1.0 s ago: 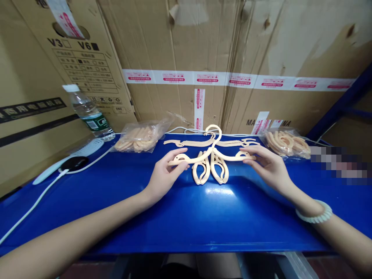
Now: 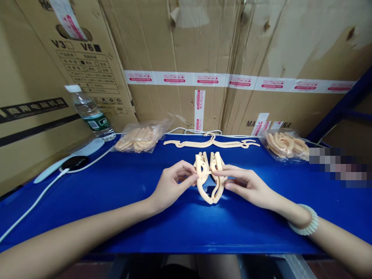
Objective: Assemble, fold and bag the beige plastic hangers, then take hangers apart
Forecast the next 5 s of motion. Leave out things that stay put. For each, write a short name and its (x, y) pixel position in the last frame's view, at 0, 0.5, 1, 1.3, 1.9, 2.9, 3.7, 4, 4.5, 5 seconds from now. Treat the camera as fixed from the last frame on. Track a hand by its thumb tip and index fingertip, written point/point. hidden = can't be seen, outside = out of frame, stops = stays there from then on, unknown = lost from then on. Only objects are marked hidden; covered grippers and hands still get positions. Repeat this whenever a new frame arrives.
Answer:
beige folding plastic hanger: (210, 182) (214, 174) (219, 174) (244, 163) (235, 170) (229, 169) stops
left hand: (200, 175)/(194, 175) (204, 189)/(209, 167) (204, 199)/(212, 168) (197, 187)/(203, 164) (203, 212)/(213, 182) (190, 188)/(199, 181) (194, 190)/(202, 181) (190, 179)/(197, 176) (180, 173)/(185, 179) (178, 174)/(178, 179)
right hand: (225, 185)/(212, 174) (227, 183)/(217, 169) (232, 185)/(218, 165) (246, 167)/(237, 153) (239, 185)/(229, 161) (236, 187)/(226, 165) (235, 183)/(226, 167) (241, 167)/(238, 166) (246, 168)/(251, 174) (245, 170)/(252, 176)

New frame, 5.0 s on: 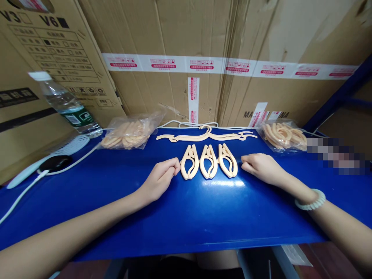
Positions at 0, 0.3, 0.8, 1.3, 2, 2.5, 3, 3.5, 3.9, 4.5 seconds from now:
beige folding plastic hanger: (208, 136) (208, 136) (208, 136) (208, 136) (208, 136) (208, 136) (208, 136) (209, 136) (218, 126) (223, 125)
left hand: (173, 170)/(172, 176) (174, 171)/(173, 176) (176, 175)/(174, 184) (175, 175)/(174, 184) (172, 169)/(174, 176) (172, 167)/(173, 176) (172, 171)/(182, 168) (174, 170)/(183, 165) (174, 167)/(180, 161) (176, 150)/(169, 139)
right hand: (243, 163)/(250, 169) (243, 163)/(251, 169) (242, 162)/(250, 168) (242, 163)/(250, 168) (242, 162)/(250, 168) (239, 160)/(248, 166) (241, 145)/(237, 141) (236, 142)/(237, 142) (247, 140)/(251, 140) (252, 146)/(250, 145)

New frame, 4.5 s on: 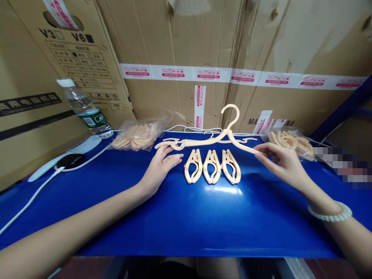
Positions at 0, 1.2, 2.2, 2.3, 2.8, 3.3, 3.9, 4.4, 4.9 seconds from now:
beige folding plastic hanger: (227, 133) (209, 149) (214, 190) (214, 190) (207, 181) (211, 174) (236, 164) (249, 171) (241, 168)
left hand: (180, 154)/(175, 143) (186, 168)/(190, 157) (196, 173)/(193, 155) (198, 175)/(194, 156) (198, 175)/(191, 173) (201, 182)/(204, 166) (199, 188)/(207, 169) (201, 207)/(210, 181) (201, 212)/(207, 179)
right hand: (255, 154)/(253, 152) (256, 163)/(241, 156) (239, 166)/(242, 155) (233, 174)/(238, 168) (225, 194)/(213, 176) (228, 191)/(215, 172) (246, 170)/(236, 155) (254, 187)/(240, 161) (243, 184)/(235, 159)

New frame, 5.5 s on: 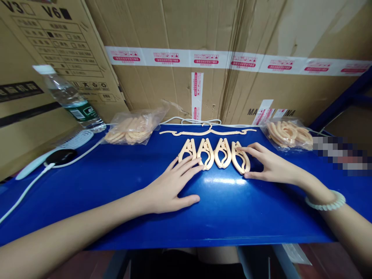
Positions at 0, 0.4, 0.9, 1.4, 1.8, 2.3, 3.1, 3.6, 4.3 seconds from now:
beige folding plastic hanger: (187, 153) (187, 154) (188, 149) (186, 145) stops
beige folding plastic hanger: (210, 131) (210, 131) (210, 131) (210, 131) (210, 131) (211, 130) (214, 132) (225, 119) (216, 136)
left hand: (199, 197)/(205, 168) (188, 167)/(193, 156) (186, 164)/(191, 158) (183, 159)/(188, 156) (181, 158)/(186, 154) (180, 156)/(185, 153) (181, 160)/(188, 157) (179, 157)/(185, 153) (187, 159)/(183, 136)
right hand: (243, 175)/(236, 148) (246, 164)/(237, 148) (247, 158)/(239, 149) (249, 152)/(243, 146) (252, 143)/(248, 139) (244, 133)/(236, 128) (239, 137)/(237, 138) (253, 131)/(254, 131) (251, 148)/(248, 147)

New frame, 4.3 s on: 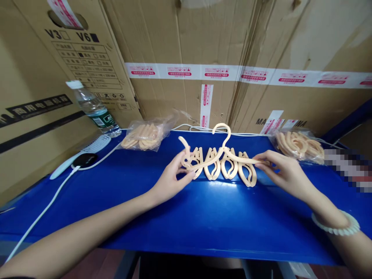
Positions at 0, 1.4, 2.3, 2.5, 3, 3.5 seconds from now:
beige folding plastic hanger: (223, 150) (217, 158) (213, 183) (214, 181) (217, 180) (264, 157)
left hand: (195, 171)/(191, 148) (192, 166)/(187, 156) (203, 179)/(198, 171) (202, 182)/(203, 180) (204, 192)/(212, 178) (198, 186)/(205, 172)
right hand: (257, 164)/(254, 162) (254, 163)/(249, 155) (226, 195)/(213, 184) (225, 195)/(213, 180) (227, 193)/(219, 189) (260, 160)/(257, 157)

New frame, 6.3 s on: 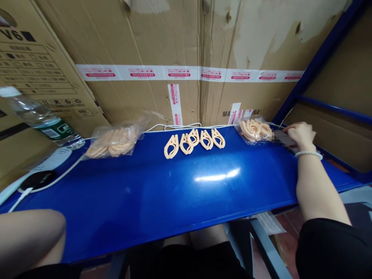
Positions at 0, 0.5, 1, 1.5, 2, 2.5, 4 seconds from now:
beige folding plastic hanger: (218, 139) (218, 139) (218, 139) (218, 139) (218, 139) (218, 139) (208, 204)
clear plastic bag: hidden hidden (116, 134) (129, 127) (157, 123) (204, 168) (198, 166)
right hand: (290, 128)/(284, 130) (305, 127)/(299, 120) (272, 115)/(265, 111) (209, 153)/(203, 154) (219, 139)/(215, 137) (230, 134)/(217, 126) (228, 238)/(191, 240)

